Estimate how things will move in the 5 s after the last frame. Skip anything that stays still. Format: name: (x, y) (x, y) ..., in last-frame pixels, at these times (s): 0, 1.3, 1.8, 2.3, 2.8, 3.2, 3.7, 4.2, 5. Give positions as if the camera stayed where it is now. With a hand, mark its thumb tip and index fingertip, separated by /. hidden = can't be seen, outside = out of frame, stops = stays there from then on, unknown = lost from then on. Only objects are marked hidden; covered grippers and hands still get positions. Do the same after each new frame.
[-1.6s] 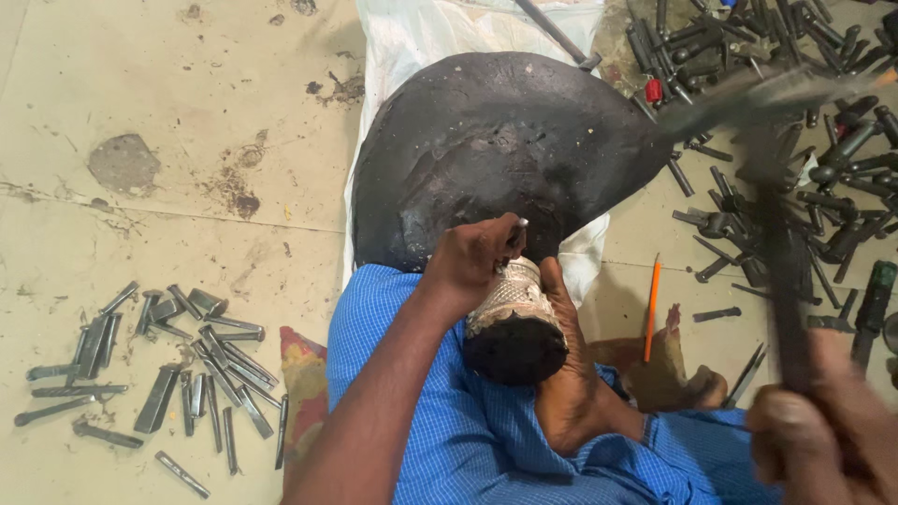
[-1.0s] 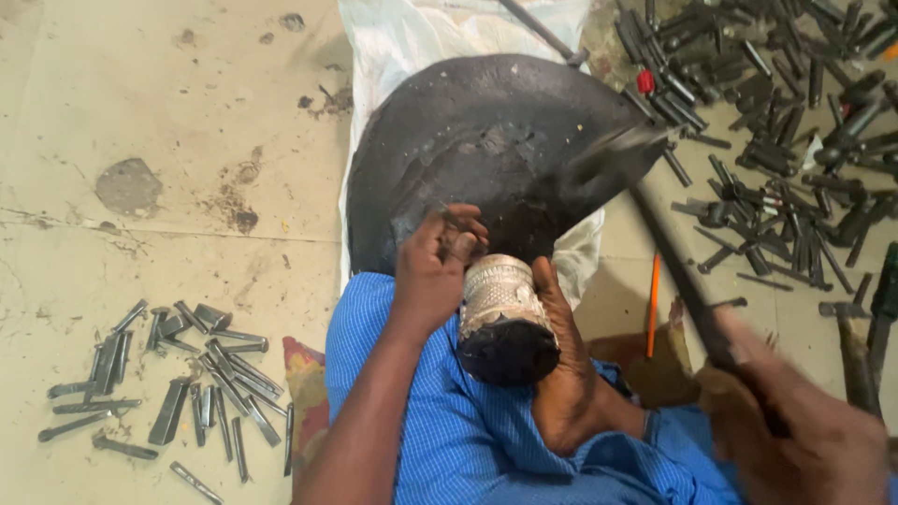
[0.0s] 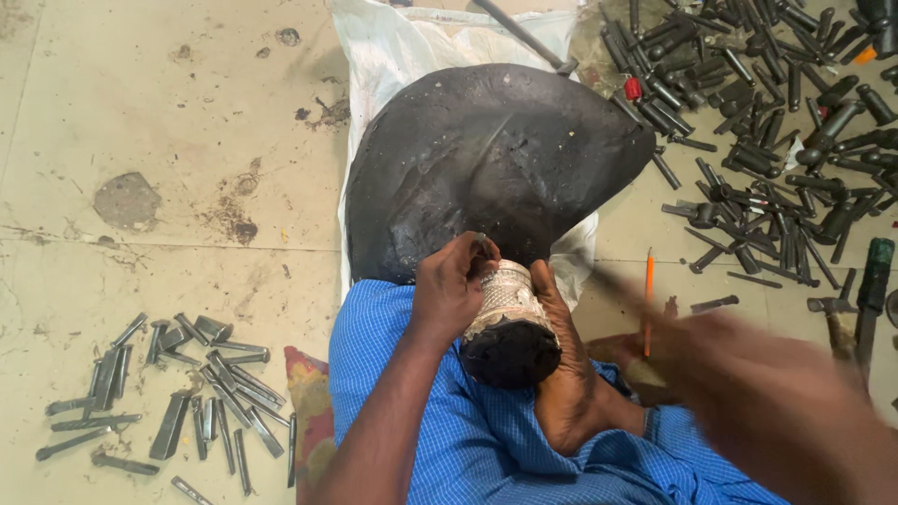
black-handled hammer: (596, 274) (786, 223) (621, 286) (667, 270) (580, 278) (616, 281) (641, 309) (604, 301) (657, 302)
small steel chasing punch: (476, 252) (507, 242) (486, 240) (477, 249) (479, 254) (464, 238) (508, 244) (514, 251) (491, 251)
left hand: (478, 270)/(488, 250) (480, 260)/(504, 245) (489, 252)/(498, 245) (488, 262)/(488, 258) (484, 266)/(492, 256) (483, 249)/(484, 249) (500, 261)/(499, 255) stops
right hand: (686, 357)/(650, 273) (698, 388)/(695, 352) (670, 379)/(676, 330) (712, 381)/(721, 322) (677, 393)/(646, 317) (671, 379)/(675, 312) (679, 417)/(686, 359) (635, 404)/(636, 347) (691, 413)/(702, 359)

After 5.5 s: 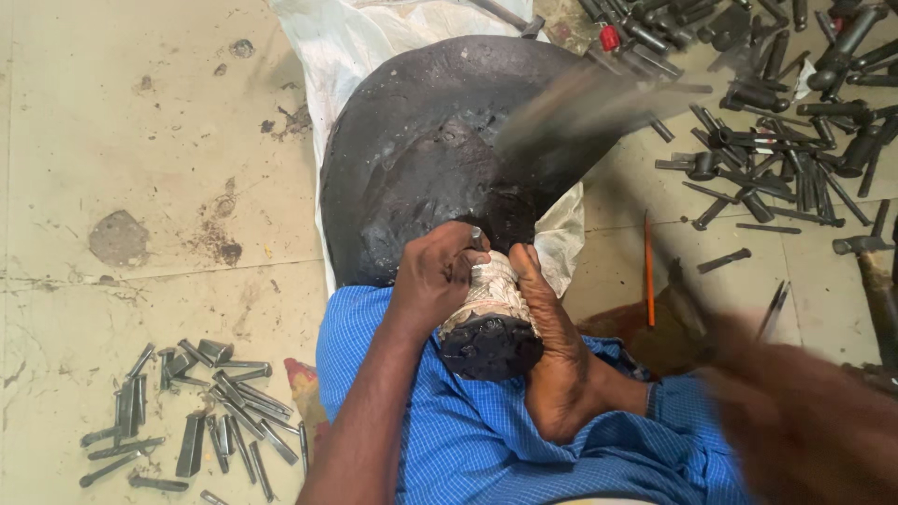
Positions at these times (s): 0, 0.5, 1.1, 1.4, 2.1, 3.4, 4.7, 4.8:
black-handled hammer: (659, 245) (587, 272) (627, 300) (618, 298) (658, 294) (617, 272) (586, 296) (632, 300)
small steel chasing punch: (474, 240) (465, 236) (497, 231) (499, 230) (506, 238) (480, 239) (507, 242) (513, 241)
right hand: (694, 362)/(709, 314) (658, 382)/(655, 316) (665, 415)/(673, 354) (661, 416)/(666, 353) (655, 396)/(662, 341) (658, 391)/(653, 321) (631, 389)/(645, 334) (631, 385)/(645, 331)

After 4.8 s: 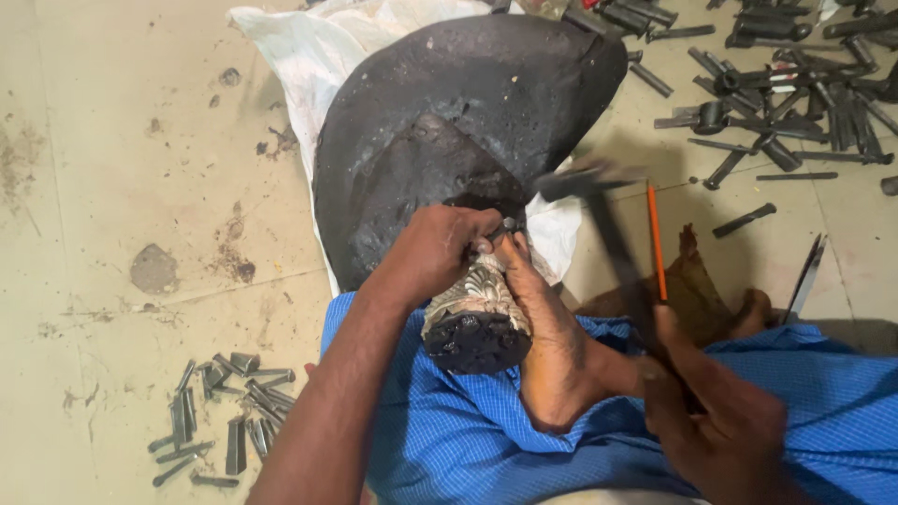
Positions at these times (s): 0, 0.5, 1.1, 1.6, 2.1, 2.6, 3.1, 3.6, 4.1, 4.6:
black-handled hammer: (629, 276) (640, 277) (565, 274) (649, 265) (702, 270) (672, 281) (597, 284) (579, 255) (546, 232) (559, 258)
small steel chasing punch: (501, 229) (460, 220) (473, 235) (481, 213) (503, 230) (489, 220) (501, 230) (399, 234) (394, 283) (389, 268)
left hand: (481, 247)/(479, 236) (470, 240)/(465, 232) (464, 252)/(470, 233) (456, 241)/(478, 224) (475, 251)/(482, 236) (472, 244)/(480, 227) (472, 249)/(490, 230) (416, 233)/(424, 241) (418, 273)/(425, 271) (417, 270)/(412, 260)
right hand: (635, 365)/(643, 308) (664, 372)/(670, 314) (643, 373)/(633, 309) (670, 365)/(681, 300) (678, 379)/(693, 325) (675, 380)/(696, 333) (651, 379)/(658, 328) (538, 370)/(561, 326) (529, 317)/(556, 245) (569, 316)/(570, 277)

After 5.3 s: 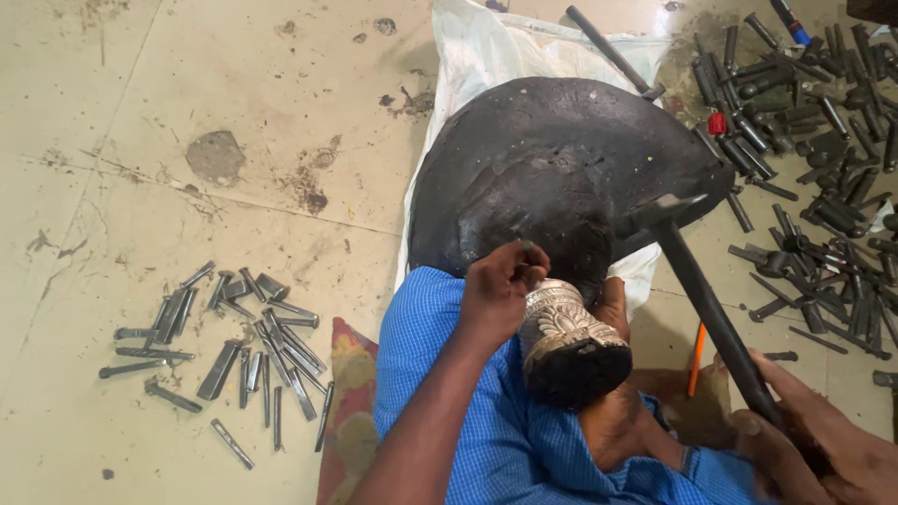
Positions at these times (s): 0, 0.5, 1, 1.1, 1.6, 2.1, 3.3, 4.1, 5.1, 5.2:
black-handled hammer: (709, 309) (695, 309) (733, 275) (641, 322) (596, 325) (716, 323) (703, 310) (727, 294) (748, 311) (739, 306)
left hand: (537, 271)/(539, 263) (518, 290)/(532, 278) (528, 288)/(534, 281) (525, 289)/(536, 278) (520, 292)/(534, 279) (534, 280)/(539, 269) (524, 278)/(529, 271) (528, 267)/(535, 267) (539, 271)/(530, 268) (541, 273)/(531, 270)
right hand: (751, 423)/(762, 365) (742, 420)/(753, 359) (762, 406)/(765, 334) (725, 419)/(711, 345) (708, 438)/(696, 383) (759, 442)/(770, 381) (747, 423)/(760, 358) (780, 422)/(798, 362) (760, 438)/(780, 377) (760, 435)/(777, 373)

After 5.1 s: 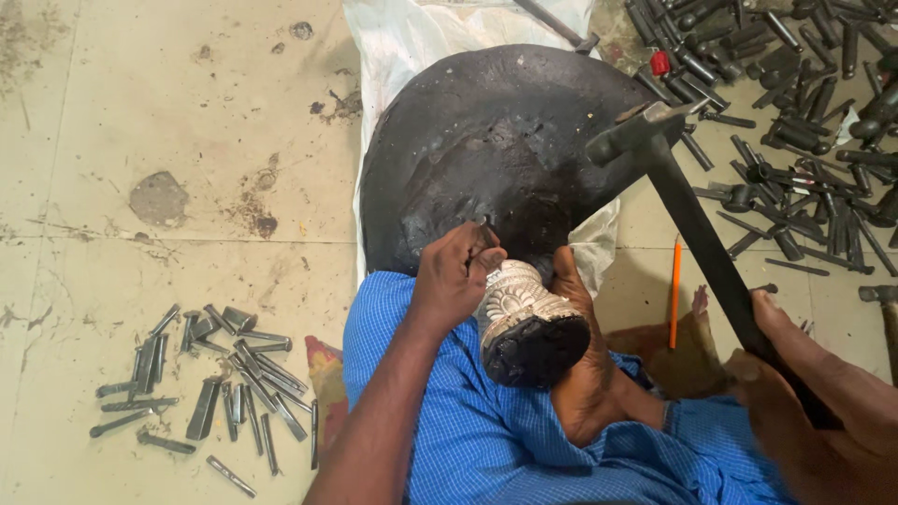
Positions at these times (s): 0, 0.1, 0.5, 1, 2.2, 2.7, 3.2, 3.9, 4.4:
black-handled hammer: (709, 252) (699, 249) (823, 183) (696, 252) (722, 273) (777, 199) (698, 250) (706, 280) (715, 281)
small steel chasing punch: (481, 234) (481, 236) (486, 243) (487, 238) (486, 236) (491, 244) (489, 240) (515, 238) (494, 225)
left hand: (499, 250)/(491, 249) (501, 252)/(491, 251) (495, 253)/(492, 252) (497, 249)/(497, 248) (506, 250)/(494, 250) (501, 255)/(498, 255) (499, 252)/(497, 250) (511, 256)/(511, 250) (510, 236)/(506, 233)
right hand: (736, 378)/(749, 314) (736, 375)/(745, 311) (746, 366)/(745, 309) (744, 358)/(750, 292) (752, 384)/(768, 320) (769, 370)/(767, 319) (743, 361)/(741, 296) (728, 413)/(736, 352) (727, 395)/(745, 333)

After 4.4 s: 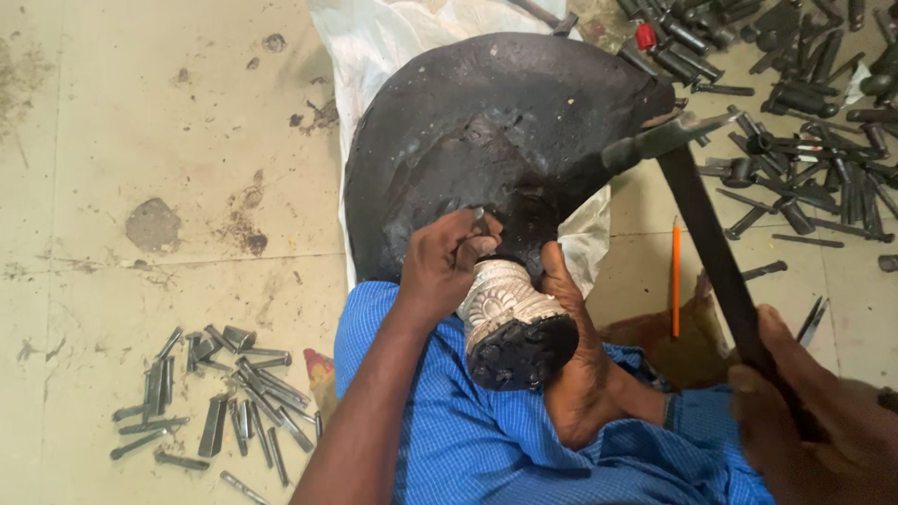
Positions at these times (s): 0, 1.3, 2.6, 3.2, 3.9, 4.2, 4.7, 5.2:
black-handled hammer: (716, 264) (693, 262) (716, 251) (705, 264) (693, 278) (776, 244) (717, 266) hidden
small steel chasing punch: (478, 224) (472, 231) (492, 226) (502, 235) (508, 233) (510, 238) (496, 224) (503, 236)
left hand: (495, 235)/(491, 232) (487, 242)/(484, 245) (505, 249)/(488, 244) (505, 255)/(495, 250) stops
right hand: (734, 383)/(749, 316) (742, 380)/(739, 317) (754, 376)/(767, 311) (713, 374)/(702, 317) (736, 397)/(746, 331) (721, 393)/(728, 328) (742, 391)/(758, 325) (716, 379)/(725, 314)

